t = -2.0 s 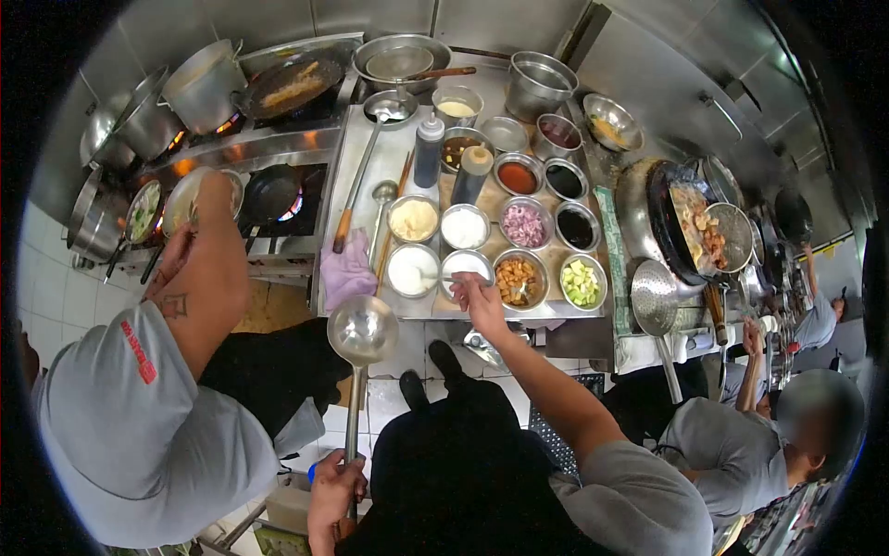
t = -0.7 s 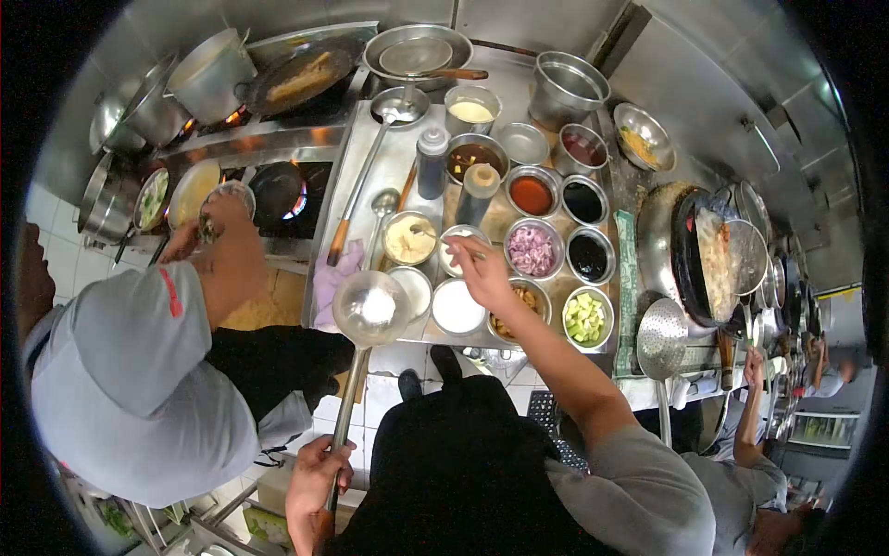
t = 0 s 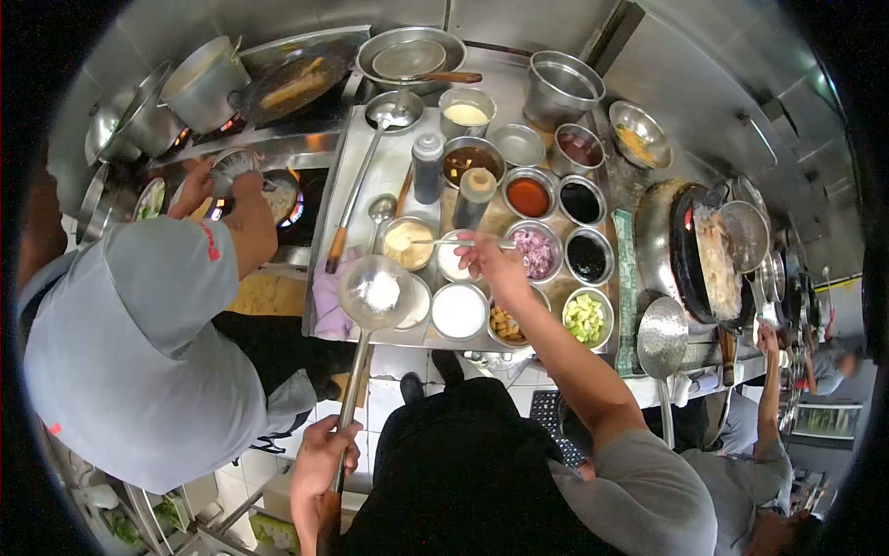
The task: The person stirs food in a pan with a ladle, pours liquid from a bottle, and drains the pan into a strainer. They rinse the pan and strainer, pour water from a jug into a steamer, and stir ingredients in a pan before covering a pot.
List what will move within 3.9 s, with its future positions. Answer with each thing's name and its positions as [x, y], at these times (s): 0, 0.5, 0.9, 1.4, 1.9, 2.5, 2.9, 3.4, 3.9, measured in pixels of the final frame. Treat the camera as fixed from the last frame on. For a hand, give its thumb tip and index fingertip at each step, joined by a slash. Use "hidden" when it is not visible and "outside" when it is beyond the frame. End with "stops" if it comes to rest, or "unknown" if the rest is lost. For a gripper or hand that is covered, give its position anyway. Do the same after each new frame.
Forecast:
long steel ladle with wooden grip: [360, 354] [350, 355] [359, 333] [351, 348] [351, 374] [365, 388] [382, 396] [335, 453] [200, 426]
small metal seasoning spoon: [451, 242] [439, 242] [497, 240] [537, 292] [507, 341] [488, 357] [498, 355] [483, 353] [397, 446]
left hand: [355, 429]/[358, 436] [348, 427]/[352, 434] [348, 402]/[353, 410] [334, 427]/[341, 432] [334, 447]/[339, 449] [343, 451]/[346, 455] [365, 456]/[370, 459] [346, 504]/[356, 500] [233, 447]/[238, 450]
right hand: [479, 240]/[461, 242] [453, 244]/[441, 245] [493, 238]/[482, 234] [520, 284]/[513, 275] [523, 332]/[508, 331] [502, 344]/[493, 338] [534, 334]/[515, 329] [502, 334]/[494, 335] [267, 480]/[269, 475]

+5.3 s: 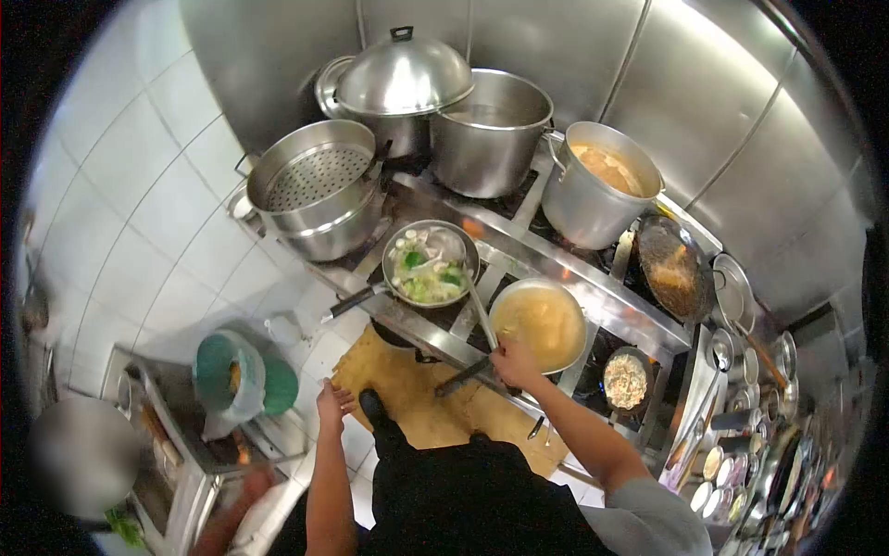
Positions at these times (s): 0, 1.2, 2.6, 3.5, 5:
long steel ladle with wooden grip: [474, 295] [413, 301] [180, 365] [198, 382] [245, 391]
left hand: [327, 379]/[342, 387] [251, 380]/[257, 387] [118, 468]/[122, 467] [153, 457]/[157, 455] [129, 471]/[132, 470]
right hand: [497, 354]/[499, 342] [412, 344]/[418, 338] [198, 423]/[205, 419] [218, 436]/[226, 437] [272, 428]/[276, 426]

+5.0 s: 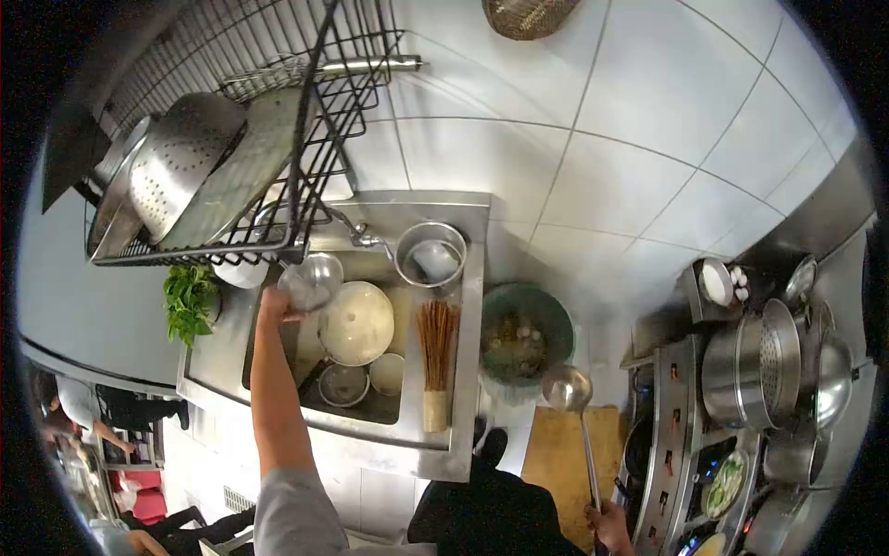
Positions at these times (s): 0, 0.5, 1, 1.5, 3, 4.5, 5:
long steel ladle with wooden grip: [585, 438] [571, 438] [505, 457] [494, 492] [512, 507] hidden [588, 529]
wide steel mixing bowl: [311, 281] [250, 312] [201, 355] stops
medium steel bowl: [343, 384] [343, 384] [338, 383] [320, 342] [202, 364] hidden hidden
left hand: [294, 289]/[298, 290] [230, 321]/[230, 315] [315, 383]/[312, 379] [308, 322]/[305, 321] [389, 387]/[389, 384] unknown
right hand: [592, 509]/[591, 506] [577, 505]/[576, 506] [492, 525]/[492, 531] outside outside unknown

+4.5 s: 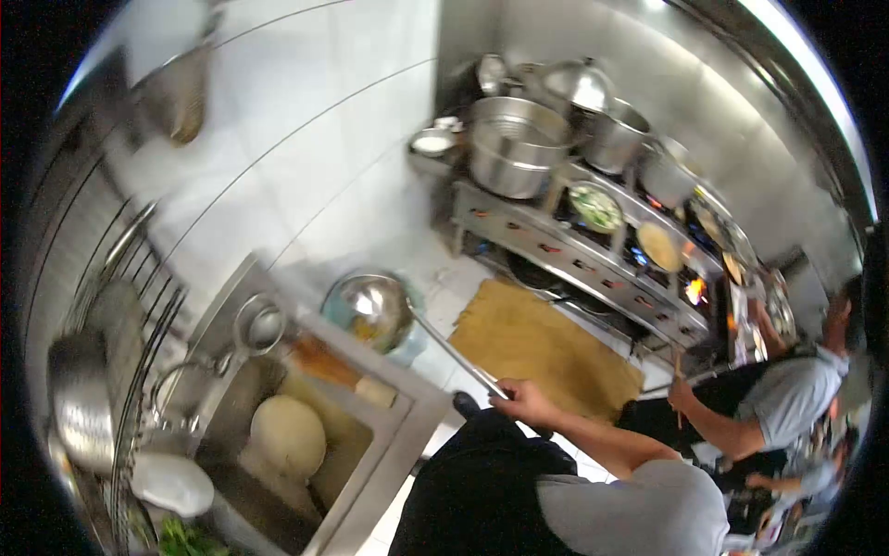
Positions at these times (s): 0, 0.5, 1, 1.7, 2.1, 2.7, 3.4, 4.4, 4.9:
long steel ladle with wooden grip: hidden [549, 322] [600, 246] [515, 245] [500, 291] [476, 311] [483, 319] [564, 176] [600, 105]
white plastic jug: [172, 482] [172, 482] [172, 482] [172, 482] [172, 482] [172, 482] [191, 402] [385, 189] [523, 98]

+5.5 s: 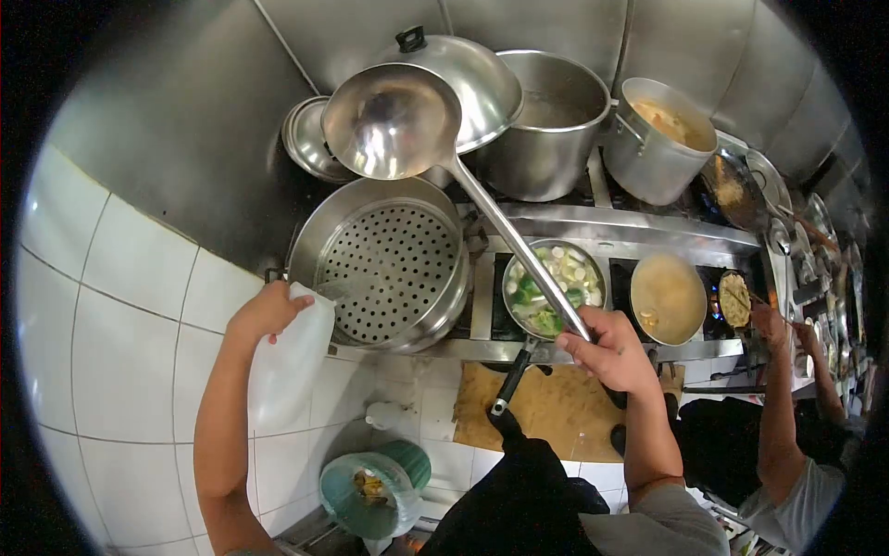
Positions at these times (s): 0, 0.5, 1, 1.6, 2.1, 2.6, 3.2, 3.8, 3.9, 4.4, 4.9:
long steel ladle with wooden grip: [479, 197] [449, 209] [437, 217] [340, 379] [352, 522] [381, 519] [338, 518] [211, 397] [214, 370] [271, 288] [284, 283]
white plastic jug: [289, 361] [283, 361] [227, 341] outside outside outside hidden hidden hidden hidden hidden
domed steel lid with black knob: [458, 86] [458, 86] [458, 86] [458, 86] [458, 86] [458, 86] [458, 86] [458, 86] [458, 86] [427, 101] [393, 129]
left hand: [309, 297]/[284, 312] [318, 311]/[289, 321] [312, 309]/[301, 297] outside outside outside outside [287, 474]/[292, 485] [263, 449]/[265, 460] [271, 355]/[265, 358] [282, 340]/[271, 336]
right hand: [563, 341]/[574, 347] [542, 341]/[553, 344] [527, 343]/[539, 346] [450, 443]/[451, 427] [411, 546]/[411, 539] [434, 554]/[444, 550] outside [313, 481]/[311, 468] [322, 402]/[319, 389] [399, 46]/[418, 24] [352, 83]/[367, 57]

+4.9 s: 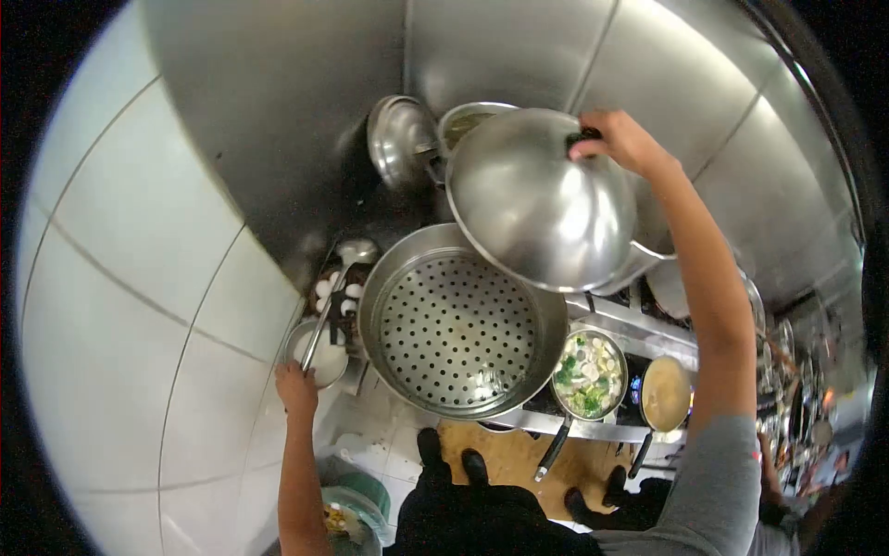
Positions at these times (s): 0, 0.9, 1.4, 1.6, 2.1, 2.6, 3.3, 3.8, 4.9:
long steel ladle with wooden grip: [326, 306] [315, 360] [315, 360] [315, 360] [315, 360] [315, 360] [315, 360] hidden hidden
domed steel lid with black knob: [542, 199] [463, 329] [467, 310] [472, 375] [452, 427] stops
left hand: [308, 372]/[294, 364] outside outside outside outside outside outside outside unknown
right hand: [575, 154]/[590, 133] [482, 296]/[495, 268] [476, 284]/[469, 239] [418, 384]/[398, 359] outside outside outside outside outside

